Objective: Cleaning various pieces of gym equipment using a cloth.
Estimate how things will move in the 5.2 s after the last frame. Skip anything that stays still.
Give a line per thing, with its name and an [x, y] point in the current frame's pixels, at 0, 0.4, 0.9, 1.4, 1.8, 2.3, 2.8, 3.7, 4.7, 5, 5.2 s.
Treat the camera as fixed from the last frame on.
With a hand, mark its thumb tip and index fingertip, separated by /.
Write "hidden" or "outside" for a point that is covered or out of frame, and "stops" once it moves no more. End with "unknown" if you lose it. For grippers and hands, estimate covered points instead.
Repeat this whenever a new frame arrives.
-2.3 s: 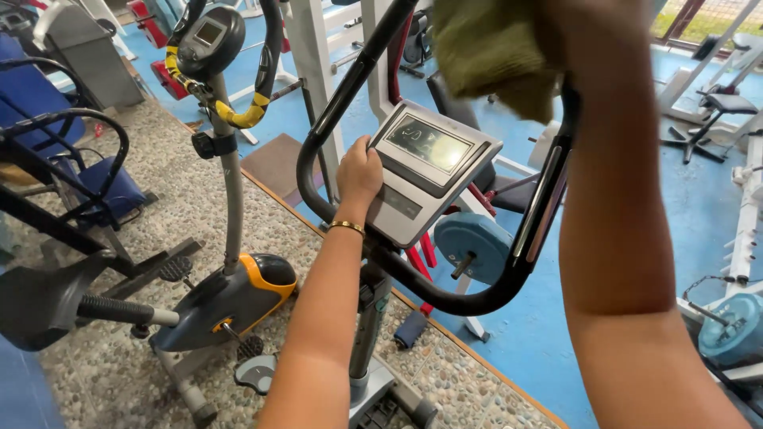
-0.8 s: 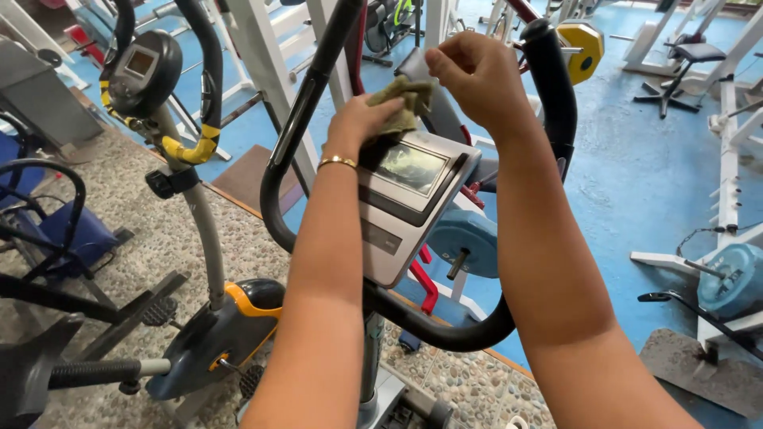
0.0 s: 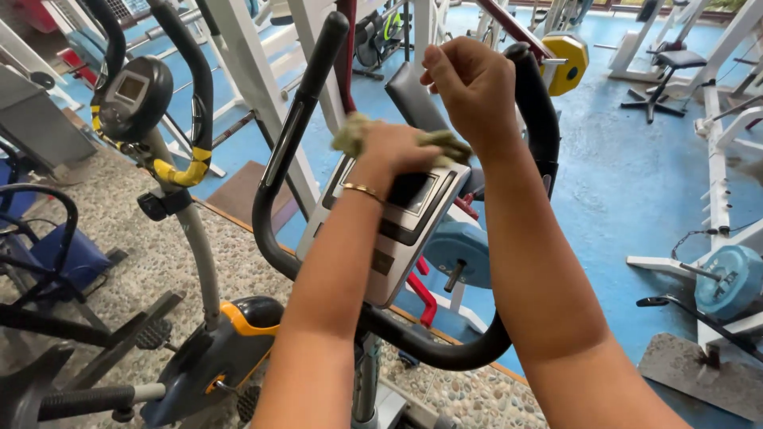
olive green cloth: [399, 141] [386, 136] [316, 194] [359, 247] [353, 154] [310, 206] [362, 269] [383, 286] [369, 316] [270, 340] [263, 286]
left hand: [434, 152]/[418, 151] [410, 141]/[384, 146] [333, 212]/[317, 208] [410, 273]/[391, 218] [376, 158]/[347, 134] [322, 196]/[310, 222] [419, 289]/[395, 238] [432, 285]/[403, 249] [389, 324]/[349, 295] [282, 365]/[247, 321] [270, 339]/[191, 291]
right hand: [433, 55]/[430, 68] [426, 57]/[426, 73] [397, 76]/[402, 83] [379, 101]/[383, 100] [372, 113]/[378, 114] [371, 111]/[375, 108] [358, 164]/[367, 149] [327, 215]/[327, 195] [327, 231]/[325, 209] [289, 327]/[267, 280] [295, 284]/[248, 218]

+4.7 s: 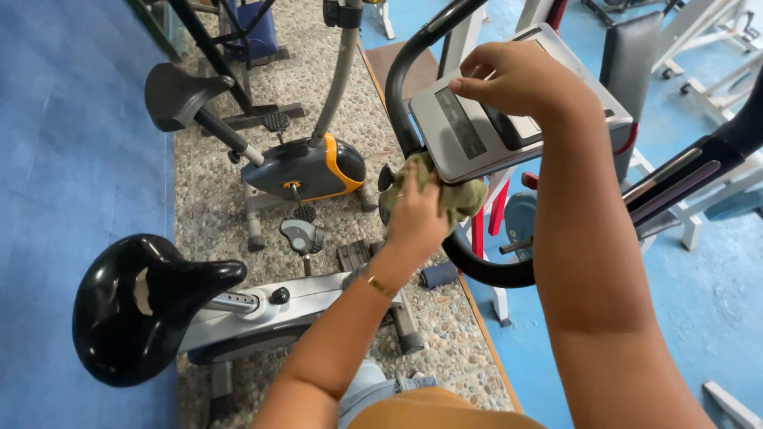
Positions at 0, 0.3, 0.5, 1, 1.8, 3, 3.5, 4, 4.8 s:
olive green cloth: [432, 194] [357, 137] [378, 93] [444, 56] [383, 92] [385, 8] outside [422, 29] [434, 15]
left hand: [441, 212]/[430, 167] [353, 160]/[353, 107] [358, 135]/[333, 52] [387, 173]/[390, 182] [402, 108]/[381, 61] outside outside [437, 9]/[433, 20] outside/[466, 0]
right hand: [454, 87]/[465, 71] [376, 137]/[383, 97] [400, 115]/[403, 33] [469, 80]/[470, 29] [391, 86]/[391, 59] [494, 35]/[505, 40] [499, 42]/[511, 43] [495, 36]/[506, 40] [500, 34]/[509, 36]

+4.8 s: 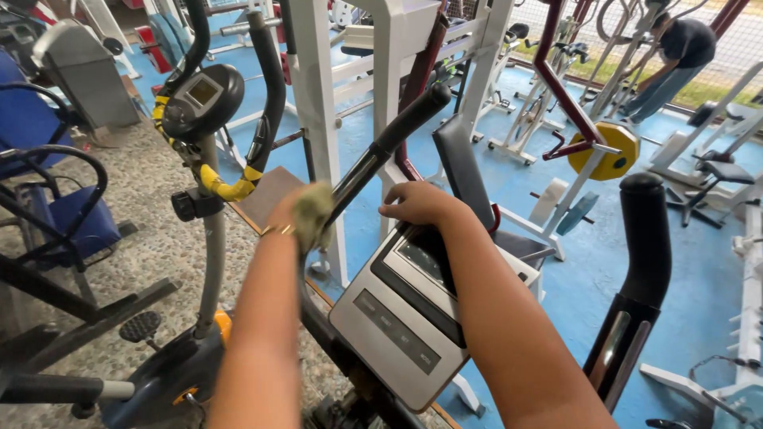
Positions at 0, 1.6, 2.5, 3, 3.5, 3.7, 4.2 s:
olive green cloth: [312, 214] outside hidden hidden hidden hidden outside
left hand: [327, 176]/[337, 193] outside unknown
right hand: [382, 213]/[387, 207] outside unknown

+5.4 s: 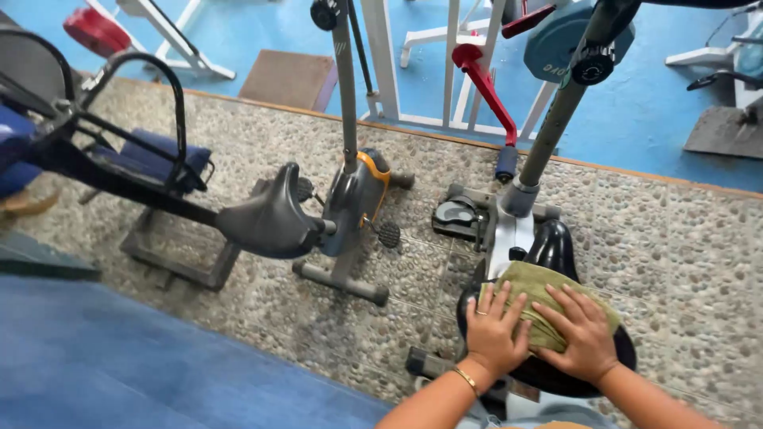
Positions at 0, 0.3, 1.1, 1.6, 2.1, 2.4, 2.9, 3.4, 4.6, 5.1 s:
olive green cloth: [542, 310] [541, 300] [545, 297] [480, 261] [246, 208] [259, 209] [273, 183] [287, 180] [222, 207] [298, 189]
left hand: [525, 321]/[521, 292] [523, 320]/[520, 292] [527, 318]/[523, 286] [457, 252]/[460, 239] [235, 210]/[222, 193] [259, 210]/[255, 192] [278, 179]/[276, 190] [277, 164]/[288, 180] [226, 205]/[229, 203] [246, 235]/[228, 217]
right hand: [533, 344]/[533, 303] [529, 343]/[532, 302] [535, 338]/[535, 297] [461, 270]/[469, 244] [243, 251]/[246, 208] [258, 238]/[255, 199] [253, 189]/[263, 171] [277, 186]/[290, 173] [208, 226]/[216, 199] [273, 182]/[302, 187]

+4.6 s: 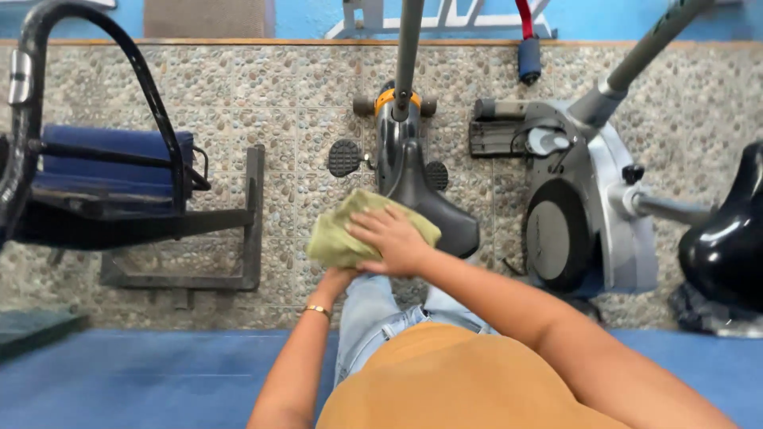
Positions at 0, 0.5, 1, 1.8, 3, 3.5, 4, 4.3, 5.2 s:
olive green cloth: [364, 230] [425, 171] [474, 223] [359, 241] [496, 210] [594, 122] [688, 50] outside outside
left hand: [357, 224]/[333, 214] [400, 253]/[364, 237] [441, 254]/[370, 238] [250, 289]/[251, 272] [432, 206]/[388, 180] [433, 180]/[386, 165] [450, 145]/[407, 106] [395, 115]/[355, 91] outside
right hand: [358, 261]/[349, 222] [404, 174]/[414, 164] [469, 223]/[465, 215] [338, 265]/[333, 258] [498, 211]/[493, 183] [597, 113]/[596, 80] [710, 42]/[711, 11] outside outside

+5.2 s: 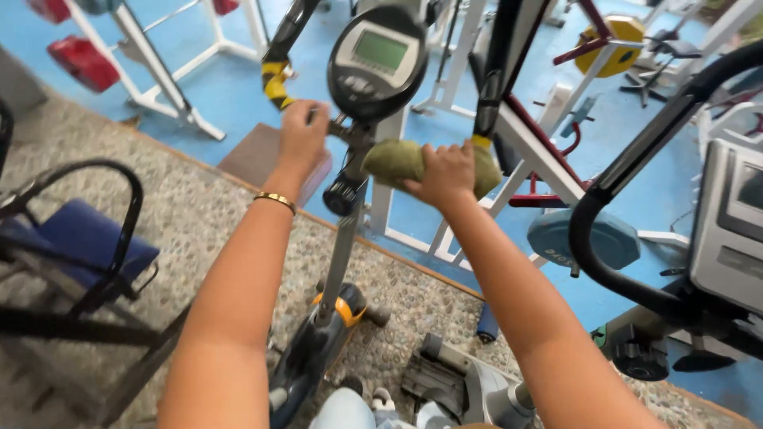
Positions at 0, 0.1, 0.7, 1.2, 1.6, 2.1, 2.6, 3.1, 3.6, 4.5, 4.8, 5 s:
olive green cloth: [427, 167] [427, 162] [453, 116] [376, 53] [362, 74] [528, 51] [409, 61] [429, 62] [404, 38] [389, 53] [394, 42] [394, 40]
left hand: [337, 111]/[330, 111] [316, 83]/[306, 87] [309, 100]/[280, 68] [296, 80]/[271, 83] [315, 106]/[267, 75] [199, 4]/[176, 40] [313, 28]/[294, 60] [307, 66]/[295, 74] [332, 94]/[330, 106] [319, 99]/[317, 108] [319, 94]/[316, 105] [318, 92]/[315, 106]
right hand: [406, 181]/[433, 152] [403, 180]/[432, 150] [440, 119]/[453, 107] [331, 54]/[361, 12] [346, 84]/[364, 43] [482, 67]/[532, 66] [384, 59]/[421, 54] [422, 66]/[441, 19] [379, 21]/[419, 11] [341, 49]/outside [349, 13]/[390, 4] [352, 10]/[380, 16]

